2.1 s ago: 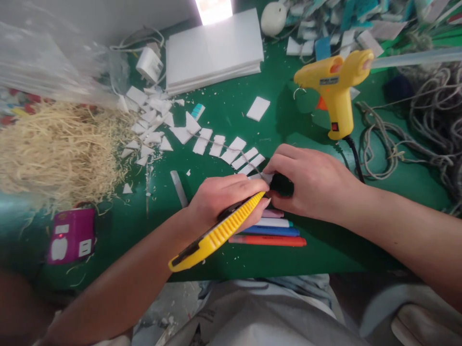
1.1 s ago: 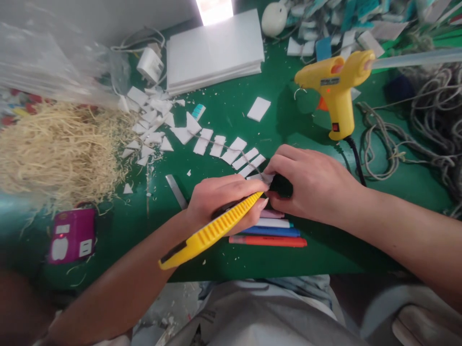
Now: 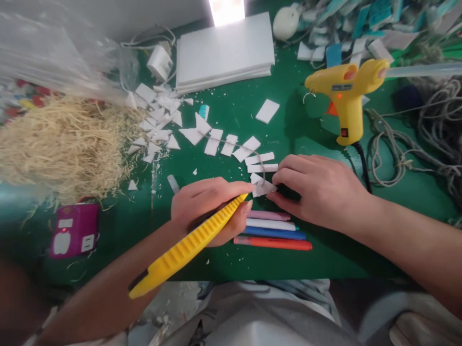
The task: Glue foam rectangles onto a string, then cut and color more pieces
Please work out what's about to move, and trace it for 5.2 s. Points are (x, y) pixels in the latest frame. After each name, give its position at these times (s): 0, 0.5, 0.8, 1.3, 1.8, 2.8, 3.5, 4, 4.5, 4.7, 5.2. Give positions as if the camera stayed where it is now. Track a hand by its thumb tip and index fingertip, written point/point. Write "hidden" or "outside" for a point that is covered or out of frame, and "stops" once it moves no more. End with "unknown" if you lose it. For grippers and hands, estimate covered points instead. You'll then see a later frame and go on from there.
yellow utility knife: (195, 242) (174, 250) (184, 248) (179, 243) (191, 230) (197, 239) (200, 241) (204, 248) (204, 249) (202, 245) (196, 243)
left hand: (245, 199)/(257, 194) (234, 204)/(244, 203) (238, 205)/(246, 202) (236, 201)/(242, 198) (242, 195)/(246, 192) (245, 198)/(248, 194) (248, 196)/(251, 194) (247, 199)/(254, 198) (248, 198)/(254, 195) (249, 195)/(255, 195) (245, 197)/(251, 195)
right hand: (272, 187)/(280, 189) (269, 189)/(245, 177) (265, 192)/(248, 181) (266, 194)/(245, 186) (264, 186)/(247, 182) (267, 187)/(256, 182) (272, 204)/(266, 199) (260, 194)/(271, 204) stops

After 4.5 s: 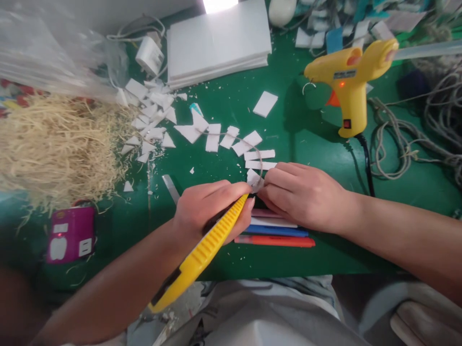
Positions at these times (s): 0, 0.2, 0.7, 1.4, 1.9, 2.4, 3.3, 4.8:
yellow utility knife: (202, 252) (201, 248) (193, 246) (198, 245) (193, 249) (197, 249) (213, 260) (197, 248)
left hand: (247, 196)/(253, 193) (248, 194)/(254, 192) (244, 196)/(250, 193) (247, 194)/(251, 191) (245, 197)/(251, 194) (248, 197)/(253, 194) (254, 201)/(262, 204) (248, 197)/(254, 196)

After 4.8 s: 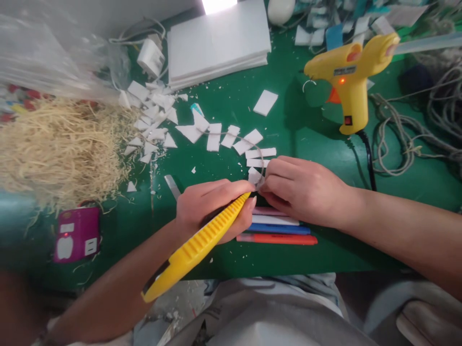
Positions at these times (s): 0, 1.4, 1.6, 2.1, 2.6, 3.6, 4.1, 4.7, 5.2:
yellow utility knife: (200, 245) (216, 256) (210, 250) (166, 270) (177, 237) (190, 233) (222, 247) (192, 230) (204, 231)
left hand: (250, 195)/(255, 193) (257, 196)/(257, 195) (255, 194)/(256, 195) (226, 204)/(236, 195) (231, 193)/(237, 186) (242, 194)/(255, 183) (247, 202)/(269, 196) (248, 188)/(257, 178) (256, 189)/(261, 176)
right hand: (262, 186)/(268, 195) (261, 188)/(268, 196) (263, 187)/(269, 196) (259, 187)/(252, 183) (270, 176)/(255, 175) (275, 169)/(258, 163) stops

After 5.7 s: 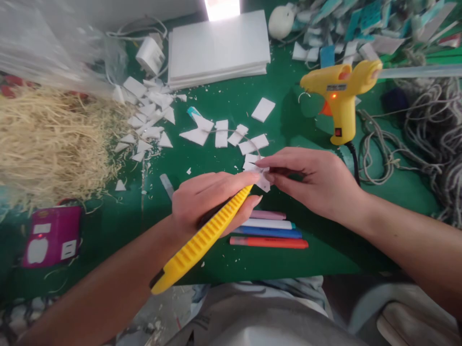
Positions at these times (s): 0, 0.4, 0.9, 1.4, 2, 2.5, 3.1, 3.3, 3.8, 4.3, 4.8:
yellow utility knife: (205, 238) (211, 246) (213, 248) (219, 278) (215, 250) (216, 250) (215, 249) (215, 249) (216, 250) (215, 248) (213, 246)
left hand: (254, 192)/(261, 182) (257, 198)/(262, 187) (257, 199)/(264, 193) (255, 213)/(265, 202) (245, 206)/(262, 197) (244, 203)/(267, 199) (242, 205)/(262, 196) (244, 205)/(261, 196) (241, 204)/(260, 197) (243, 206)/(261, 196) (243, 207)/(263, 195)
right hand: (270, 173)/(252, 170) (270, 172)/(253, 171) (270, 173)/(253, 173) (273, 170)/(254, 169) (277, 172)/(252, 169) (277, 173)/(250, 172) (278, 173)/(253, 172) (277, 173)/(253, 173) (277, 174)/(252, 175) (279, 177)/(250, 176) (277, 179)/(249, 181)

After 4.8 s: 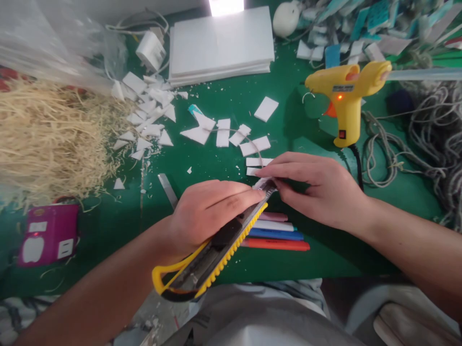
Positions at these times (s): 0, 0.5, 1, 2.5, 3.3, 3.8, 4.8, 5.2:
yellow utility knife: (214, 249) (221, 265) (204, 285) (223, 259) (231, 271) (222, 259) (227, 262) (210, 262)
left hand: (245, 209)/(266, 197) (251, 217)/(267, 209) (246, 213)/(260, 204) (262, 208)/(268, 198) (257, 218)/(268, 204) (248, 212)/(265, 201) (249, 214)/(266, 202) (238, 216)/(267, 205)
right hand: (280, 180)/(252, 182) (277, 173)/(255, 171) (275, 175)/(257, 170) (275, 176)/(256, 170) (278, 172)/(260, 167) (280, 174)/(258, 169) (277, 178)/(255, 177) (280, 182)/(255, 184)

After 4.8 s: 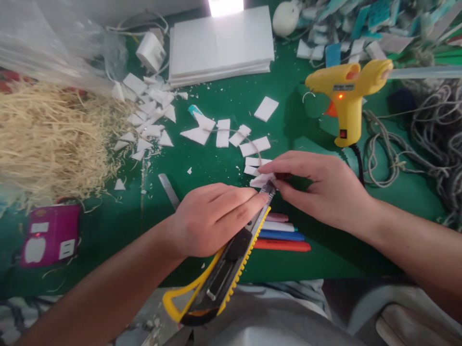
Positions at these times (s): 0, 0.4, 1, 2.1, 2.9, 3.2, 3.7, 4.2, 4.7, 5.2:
yellow utility knife: (227, 263) (210, 263) (224, 271) (220, 271) (196, 281) (200, 282) (200, 261) (203, 257) stops
left hand: (249, 214)/(266, 203) (238, 216)/(267, 206) (248, 218)/(264, 204) (243, 213)/(265, 205) (250, 221)/(255, 213) (247, 213)/(268, 207) (258, 208)/(257, 193) (255, 204)/(259, 192) (255, 205)/(258, 192) (257, 202)/(261, 194)

